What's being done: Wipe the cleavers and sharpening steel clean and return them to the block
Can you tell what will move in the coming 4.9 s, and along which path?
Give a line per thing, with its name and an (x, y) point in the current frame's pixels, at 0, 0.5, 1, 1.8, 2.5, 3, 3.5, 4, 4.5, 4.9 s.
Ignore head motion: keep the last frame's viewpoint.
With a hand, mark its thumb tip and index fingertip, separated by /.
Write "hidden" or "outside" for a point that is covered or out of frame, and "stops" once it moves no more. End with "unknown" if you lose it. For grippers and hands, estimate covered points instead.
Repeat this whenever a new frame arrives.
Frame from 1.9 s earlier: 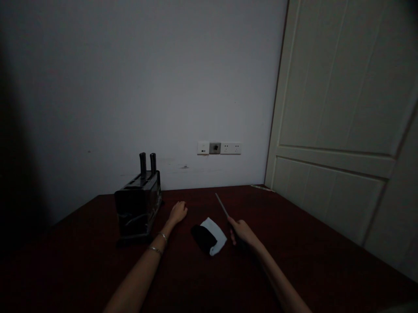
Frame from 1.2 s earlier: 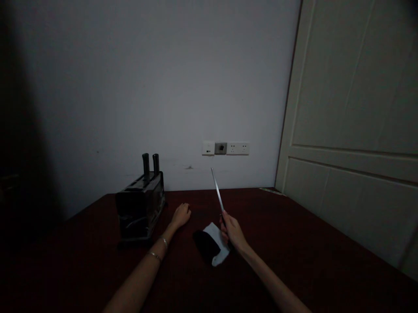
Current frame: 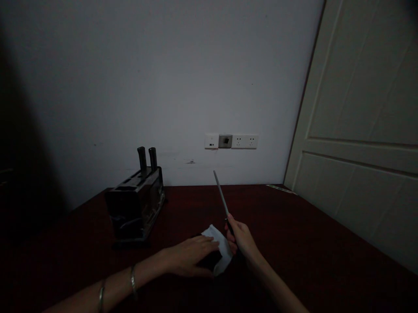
sharpening steel with black handle: (226, 208) (225, 208) (224, 209) (221, 215) (218, 216) (218, 217) (216, 220) (217, 221) (219, 221) (222, 217)
black and white cloth: (216, 250) (213, 250) (207, 227) (209, 184) (199, 186) (198, 187) (196, 191) (199, 195) (206, 203) (211, 200)
left hand: (211, 282)/(224, 250) (201, 273)/(216, 250) (199, 223)/(202, 224) (212, 190)/(214, 186) (213, 186)/(208, 193) (215, 189)/(210, 195) (215, 193)/(209, 200) (220, 202)/(212, 208) (229, 212)/(219, 219) (227, 213)/(230, 218)
right hand: (229, 214)/(226, 229) (229, 214)/(225, 229) (226, 214)/(225, 231) (222, 216)/(223, 235) (219, 219)/(221, 237) (219, 219)/(221, 237) (219, 222)/(219, 240) (219, 222)/(219, 240) (220, 221)/(220, 237) (221, 219)/(222, 235)

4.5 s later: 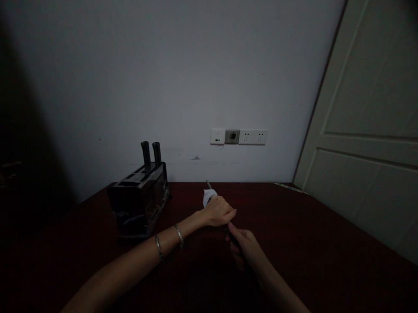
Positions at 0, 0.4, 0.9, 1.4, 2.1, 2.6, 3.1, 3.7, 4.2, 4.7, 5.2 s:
sharpening steel with black handle: (226, 221) (228, 217) (228, 217) (229, 218) (226, 214) (227, 220) (227, 215) (231, 214) (223, 221) (222, 221) (226, 220)
black and white cloth: (212, 201) (217, 198) (214, 196) (216, 202) (219, 196) (188, 183) (181, 183) (182, 184) (190, 184) (211, 180) (213, 189)
left hand: (236, 212)/(225, 218) (235, 213)/(237, 217) (231, 211)/(229, 214) (234, 220)/(235, 223) (220, 184)/(222, 189) (185, 173)/(188, 173) (175, 173)/(178, 172) (176, 175)/(179, 173) (183, 175)/(186, 176) (211, 172)/(213, 173) (219, 183)/(215, 189)
right hand: (227, 221)/(227, 238) (228, 219)/(228, 236) (229, 218)/(229, 235) (230, 217)/(228, 236) (231, 219)/(227, 235) (222, 230)/(233, 232) (224, 224)/(229, 234) (237, 222)/(229, 228) (230, 226)/(222, 236) (231, 227)/(223, 239) (231, 223)/(226, 237)

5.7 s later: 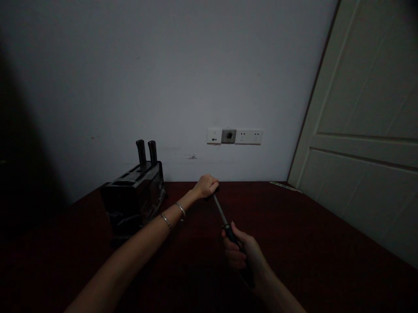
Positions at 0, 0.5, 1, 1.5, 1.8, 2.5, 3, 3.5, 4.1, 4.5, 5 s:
sharpening steel with black handle: (223, 218) (223, 219) (222, 219) (223, 218) (225, 216) (226, 217) (226, 218) (225, 220) (226, 213) (223, 207) (219, 189)
black and white cloth: (212, 190) (212, 191) (210, 192) (209, 179) (216, 188) (209, 193) (212, 201) (211, 207) (198, 200) (190, 206) (197, 195)
left hand: (218, 184)/(213, 190) (218, 186)/(213, 192) (218, 185)/(213, 192) (212, 171)/(209, 179) (221, 183)/(218, 189) (228, 198)/(223, 204) (233, 212)/(226, 215) (236, 213)/(227, 222) (195, 180)/(196, 193) (190, 189)/(193, 195) (197, 185)/(201, 173)
right hand: (229, 220)/(224, 235) (228, 220)/(223, 235) (228, 222)/(222, 236) (231, 222)/(223, 235) (231, 221)/(224, 234) (231, 220)/(226, 233) (229, 219)/(224, 233) (228, 220)/(222, 235) (234, 220)/(224, 233) (229, 221)/(214, 227) (219, 206)/(211, 212)

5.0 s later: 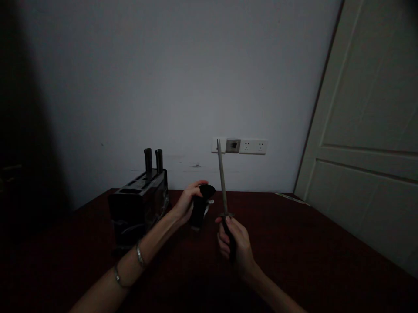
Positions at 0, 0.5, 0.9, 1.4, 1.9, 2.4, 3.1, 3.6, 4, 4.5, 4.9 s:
sharpening steel with black handle: (225, 200) (232, 200) (233, 201) (232, 202) (232, 202) (230, 205) (227, 206) stops
black and white cloth: (202, 205) (218, 225) (226, 230) (225, 234) (224, 236) (201, 210) (219, 228) (211, 228) (212, 229) stops
left hand: (203, 195)/(207, 183) (225, 204)/(223, 202) (225, 225)/(232, 213) (226, 222)/(231, 220) (226, 221)/(232, 222) (202, 199)/(205, 195) (222, 227)/(234, 221) (217, 222)/(229, 220) (217, 224)/(229, 225) (215, 223)/(228, 219) (215, 225)/(228, 223)
right hand: (225, 219)/(217, 224) (232, 219)/(229, 230) (233, 219)/(226, 223) (233, 221)/(226, 227) (234, 222)/(226, 230) (232, 224)/(222, 235) (230, 226)/(227, 240) stops

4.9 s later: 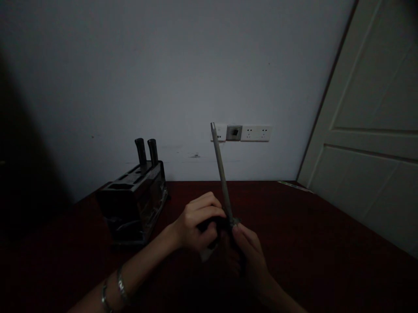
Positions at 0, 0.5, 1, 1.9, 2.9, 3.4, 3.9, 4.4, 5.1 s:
sharpening steel with black handle: (227, 200) (226, 202) (225, 203) (218, 203) (227, 203) (227, 202) (224, 202) stops
black and white cloth: (212, 232) (216, 231) (214, 233) (200, 212) (215, 222) (223, 226) (221, 232) (215, 228) (216, 233)
left hand: (215, 225)/(231, 221) (214, 226)/(231, 219) (215, 226)/(228, 225) (200, 202)/(210, 198) (219, 219)/(233, 214) (223, 222)/(235, 214) (223, 228)/(233, 224) (218, 223)/(232, 217) (218, 223)/(228, 224)
right hand: (232, 227)/(228, 240) (230, 228)/(226, 241) (230, 231)/(227, 242) (223, 225)/(224, 238) (235, 216)/(227, 241) (235, 216)/(232, 242) (234, 219)/(229, 241) (234, 217)/(227, 238) (232, 221)/(229, 244)

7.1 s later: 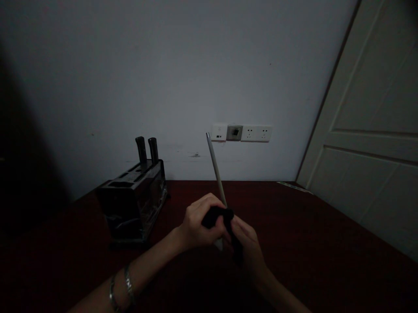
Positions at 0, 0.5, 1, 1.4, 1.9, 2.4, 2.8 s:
sharpening steel with black handle: (223, 199) (226, 200) (234, 196) (230, 198) (228, 200) (226, 202) (226, 202)
black and white cloth: (219, 220) (217, 223) (214, 219) (206, 211) (223, 223) (218, 224) (217, 225)
left hand: (221, 218)/(226, 211) (219, 219)/(223, 212) (215, 209)/(218, 205) (206, 200)/(208, 194) (225, 221)/(234, 214) (221, 218)/(224, 212) (219, 214)/(222, 211)
right hand: (229, 219)/(229, 234) (232, 219)/(229, 237) (239, 217)/(227, 226) (224, 222)/(228, 227) (230, 224)/(228, 234) (229, 223)/(227, 240) (230, 224)/(227, 243)

